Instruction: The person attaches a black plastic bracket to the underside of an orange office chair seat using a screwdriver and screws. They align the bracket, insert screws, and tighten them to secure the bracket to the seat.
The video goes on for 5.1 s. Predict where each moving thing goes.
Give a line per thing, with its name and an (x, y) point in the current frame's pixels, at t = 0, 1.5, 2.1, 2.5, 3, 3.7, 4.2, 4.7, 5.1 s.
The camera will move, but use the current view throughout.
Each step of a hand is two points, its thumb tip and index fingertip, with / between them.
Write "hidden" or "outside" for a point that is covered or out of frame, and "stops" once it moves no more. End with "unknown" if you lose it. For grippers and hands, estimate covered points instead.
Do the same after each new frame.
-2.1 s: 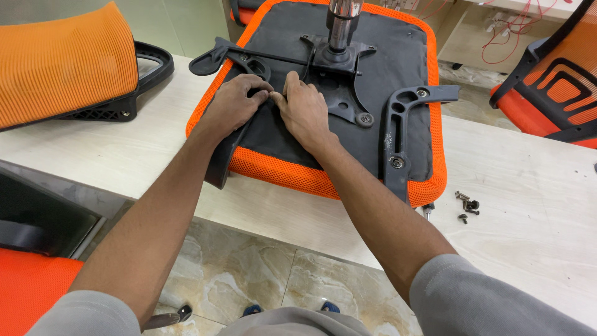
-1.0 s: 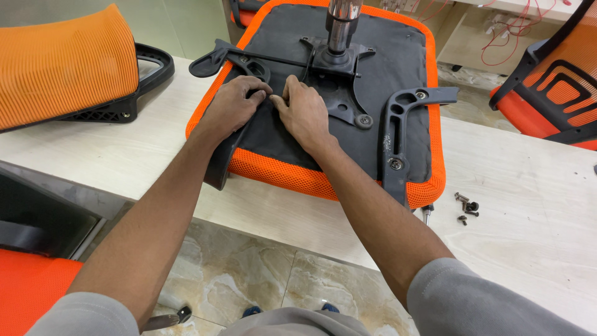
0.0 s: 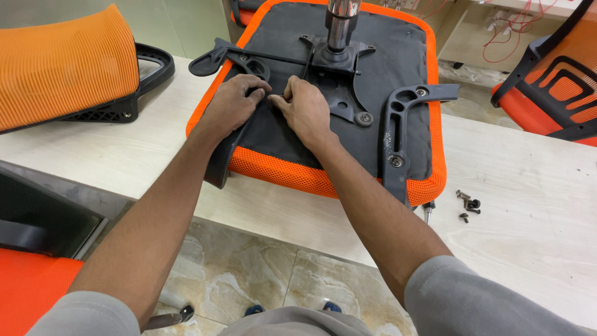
right hand: (272, 101)/(291, 101) (274, 103)/(289, 101) (274, 101)/(284, 100) (273, 101)/(288, 100) (272, 102)/(278, 91) (274, 100)/(277, 95) (274, 103)/(287, 102) (273, 101)/(280, 99) (274, 101)/(288, 102)

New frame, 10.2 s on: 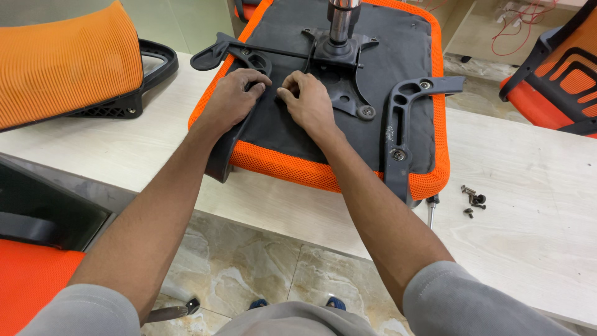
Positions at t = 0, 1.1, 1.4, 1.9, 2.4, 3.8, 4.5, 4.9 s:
black-handled screwdriver: (433, 203) (433, 203) (433, 203) (433, 203) (436, 200) (290, 31) (285, 34) (281, 37)
left hand: (264, 86)/(269, 82) (263, 82)/(268, 80) (339, 76)/(344, 72) (507, 190)/(511, 187) (511, 179)/(518, 177) (271, 83)/(273, 73) (268, 89)/(275, 71) (273, 91)/(277, 72)
right hand: (279, 92)/(287, 91) (301, 75)/(297, 82) (366, 66)/(356, 91) (444, 182)/(446, 186) (430, 200)/(424, 199) (286, 39)/(282, 37) (279, 42)/(277, 44) (277, 48)/(274, 48)

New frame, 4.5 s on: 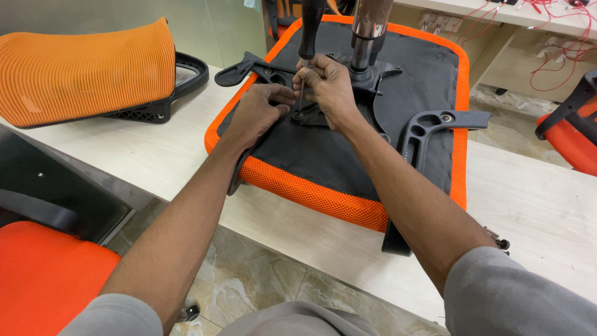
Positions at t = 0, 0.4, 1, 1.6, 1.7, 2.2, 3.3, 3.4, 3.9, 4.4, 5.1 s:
black-handled screwdriver: (306, 61) (301, 64) (304, 65) (300, 65) (301, 65) (301, 61) (299, 63) (292, 62) (287, 64) (304, 59) (295, 67)
left hand: (285, 111)/(293, 95) (290, 114)/(295, 95) (300, 111)/(300, 96) (300, 112)/(300, 94) (301, 113)/(301, 90) (304, 111)/(300, 101) (305, 111)/(301, 107) (304, 112)/(300, 107) (303, 113)/(299, 109) (296, 112)/(295, 108) (305, 116)/(299, 111)
right hand: (300, 67)/(298, 69) (297, 73)/(294, 73) (298, 73)/(295, 71) (294, 73)/(292, 73) (293, 72)/(291, 71) (293, 46)/(292, 40) (287, 51)/(284, 42) (288, 56)/(280, 50) (284, 60)/(284, 54) (295, 53)/(289, 54) (288, 51)/(280, 59)

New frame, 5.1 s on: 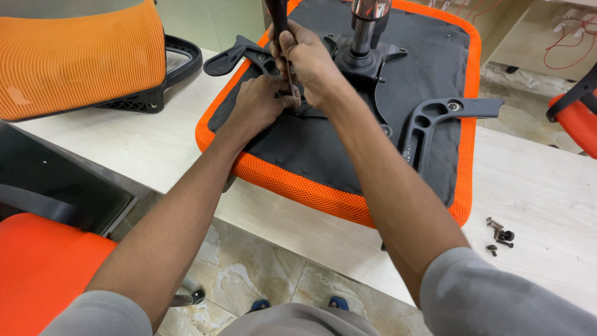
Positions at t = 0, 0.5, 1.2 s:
black-handled screwdriver: (285, 49) (299, 49) (295, 32)
right hand: (278, 31)/(269, 40) (272, 8)/(262, 9) outside/(272, 22)

